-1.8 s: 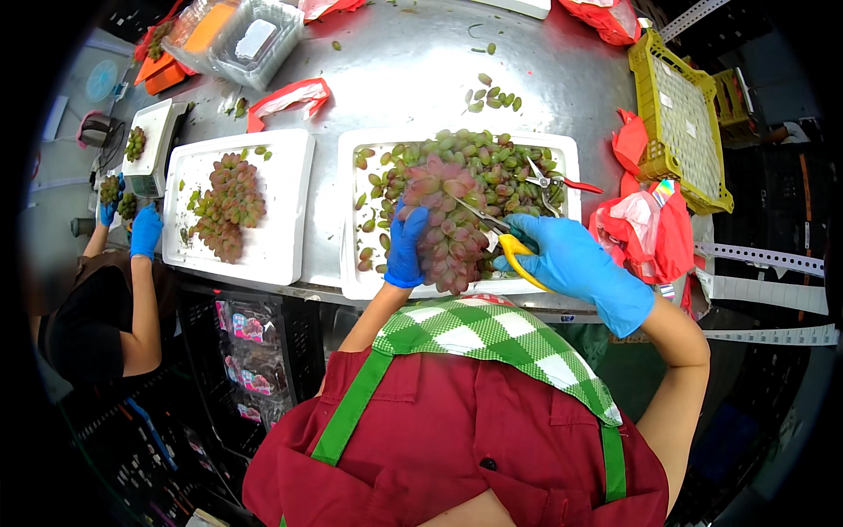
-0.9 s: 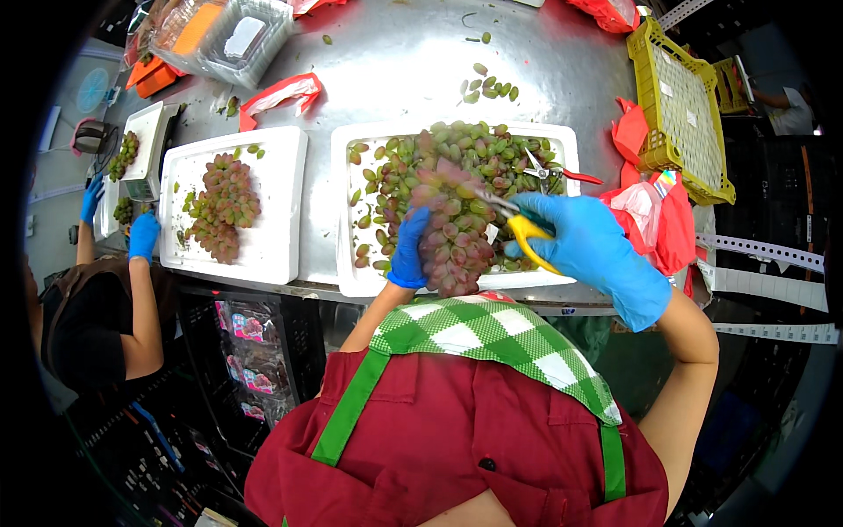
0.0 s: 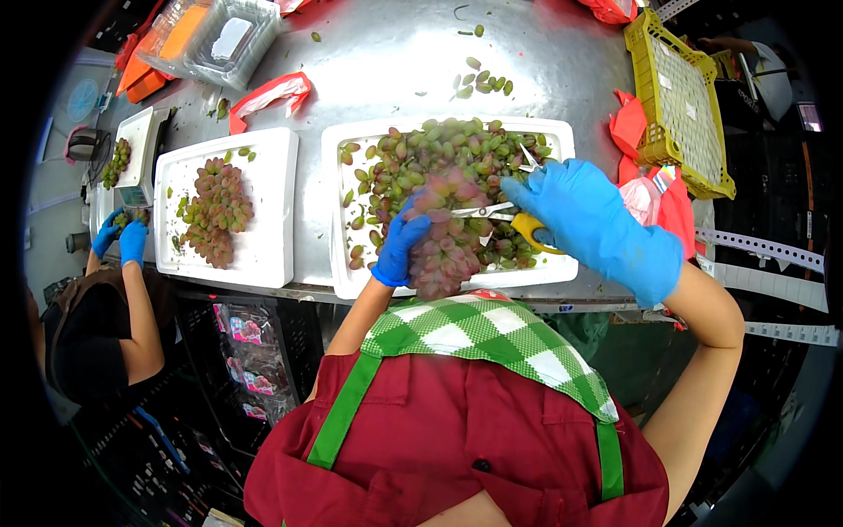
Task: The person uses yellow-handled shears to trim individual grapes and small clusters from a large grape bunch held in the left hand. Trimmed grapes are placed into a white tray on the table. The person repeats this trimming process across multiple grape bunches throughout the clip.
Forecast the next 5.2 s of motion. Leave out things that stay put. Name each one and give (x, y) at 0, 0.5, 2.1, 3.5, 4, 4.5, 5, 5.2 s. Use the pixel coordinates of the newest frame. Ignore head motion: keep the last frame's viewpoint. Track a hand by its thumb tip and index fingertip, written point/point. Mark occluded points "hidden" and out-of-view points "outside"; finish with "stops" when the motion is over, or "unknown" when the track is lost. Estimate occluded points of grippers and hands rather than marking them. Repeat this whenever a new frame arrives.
yellow-handled shears: (519, 220) (526, 211) (516, 205) (503, 211) (521, 224) (516, 229) (509, 220) (514, 221)
left hand: (422, 219)/(435, 194) (413, 213)/(430, 198) (422, 214)/(436, 204) (441, 217)/(441, 186) (435, 213)/(436, 190) (436, 217)/(428, 184) (432, 216)/(427, 186) (429, 213)/(429, 189)
right hand: (539, 216)/(510, 180) (542, 226)/(532, 173) (546, 203)/(518, 167) (526, 211)/(524, 198) (533, 246)/(533, 206) (524, 248)/(530, 220) (515, 238)/(522, 213) (519, 241)/(521, 206)

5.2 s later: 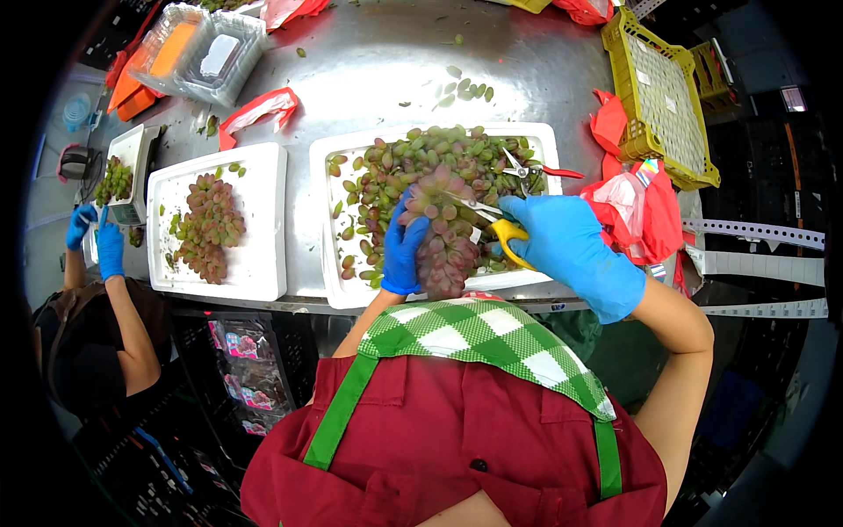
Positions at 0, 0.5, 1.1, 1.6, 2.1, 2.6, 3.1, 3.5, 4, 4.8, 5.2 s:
large red-green grape bunch: (444, 231) (447, 233) (445, 236) (407, 226) (399, 230) (411, 214) (416, 206) (421, 209) (428, 211) (431, 218) (405, 220)
yellow-handled shears: (499, 221) (499, 228) (501, 214) (495, 230) (508, 244) (495, 225) (492, 197) (495, 234) (478, 216) (480, 205) (494, 228)
left hand: (416, 220)/(415, 197) (430, 226)/(410, 189) (419, 223)/(415, 195) (392, 221)/(437, 211) (370, 188)/(408, 167) (357, 186)/(405, 154) (361, 173)/(411, 151) (383, 181)/(403, 170) (402, 183)/(397, 183) (397, 182)/(408, 171) (347, 195)/(403, 170)
right hand: (505, 240)/(505, 207) (504, 245)/(515, 219) (503, 237)/(506, 202) (487, 253)/(485, 224) (501, 261)/(501, 211) (482, 245)/(484, 201) (470, 216)/(478, 173) (501, 244)/(493, 195) (505, 206)/(485, 177) (515, 207)/(483, 171) (515, 243)/(495, 194)

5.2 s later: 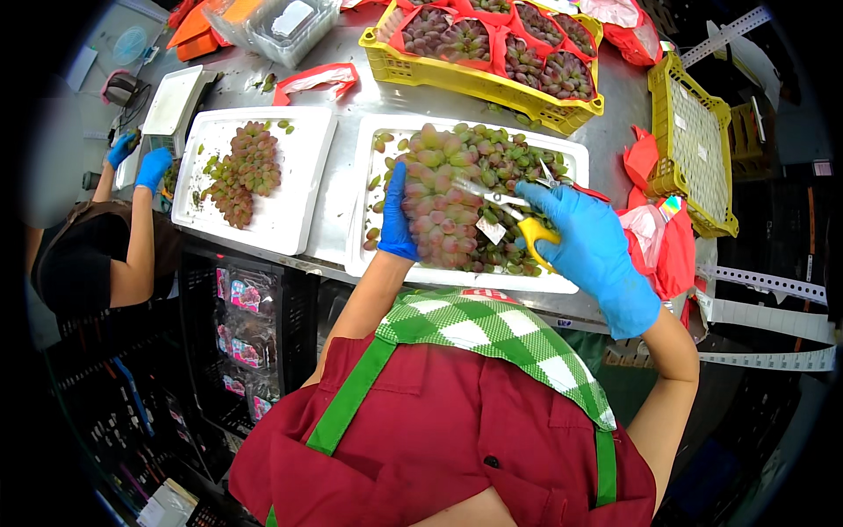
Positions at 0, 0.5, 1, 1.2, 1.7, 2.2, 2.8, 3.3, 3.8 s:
large red-green grape bunch: (440, 198) (457, 195) (465, 210) (456, 205) (451, 199) (472, 201) (444, 200) (436, 194) (421, 190)
yellow-handled shears: (522, 217) (491, 234) (495, 210) (525, 220) (510, 237) (514, 228) (490, 222) (506, 214) (502, 223)
left hand: (392, 163)/(448, 152) (419, 168)/(449, 164) (447, 181)/(462, 181) (428, 173)/(437, 171) (420, 185)/(424, 172) (450, 190)/(429, 167) (417, 180)/(424, 178) (390, 174)/(429, 161) (383, 168)/(418, 146)
right hand: (539, 237)/(529, 185) (505, 240)/(487, 195) (494, 214)/(489, 184) (533, 230)/(527, 188) (526, 248)/(523, 201) (529, 238)/(525, 195) (505, 238)/(505, 197) (503, 231)/(511, 199) (493, 230)/(509, 201)

